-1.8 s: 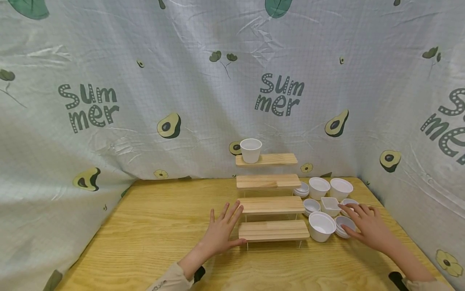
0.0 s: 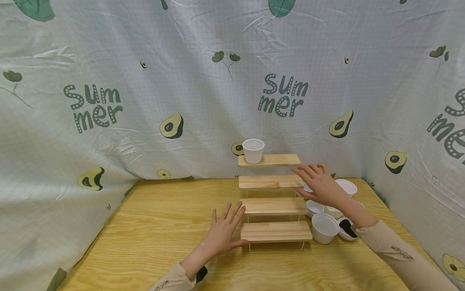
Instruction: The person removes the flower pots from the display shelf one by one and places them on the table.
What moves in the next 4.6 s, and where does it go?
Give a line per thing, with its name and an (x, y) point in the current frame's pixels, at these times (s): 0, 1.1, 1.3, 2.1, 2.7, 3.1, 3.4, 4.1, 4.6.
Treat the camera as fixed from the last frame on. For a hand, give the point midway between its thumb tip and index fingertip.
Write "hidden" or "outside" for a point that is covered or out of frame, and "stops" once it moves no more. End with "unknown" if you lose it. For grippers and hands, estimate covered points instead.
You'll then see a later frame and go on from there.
right hand: (290, 179) (265, 155) (262, 151) (248, 144) (244, 146) stops

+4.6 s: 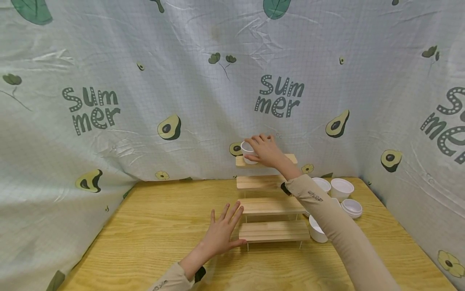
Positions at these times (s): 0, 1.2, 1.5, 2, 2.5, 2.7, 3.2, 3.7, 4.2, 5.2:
white round plastic flower pot: (251, 152) (258, 157) (260, 160) (266, 167) (274, 174) (277, 177) (287, 184) (297, 193) (313, 201) (351, 211)
right hand: (242, 148) (249, 155) (251, 157) (258, 163) (265, 171) (268, 175) (276, 181) (287, 190) (303, 197) (341, 207)

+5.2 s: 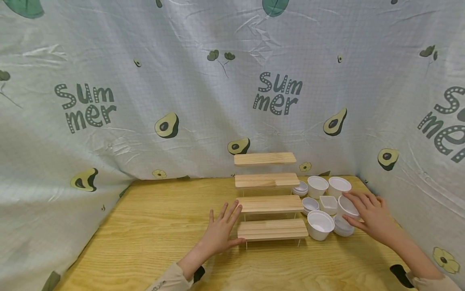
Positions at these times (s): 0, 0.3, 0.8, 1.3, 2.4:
white round plastic flower pot: (349, 209) (357, 212) (366, 216) (367, 220) (364, 224)
right hand: (339, 206) (346, 209) (354, 211) (354, 215) (353, 219)

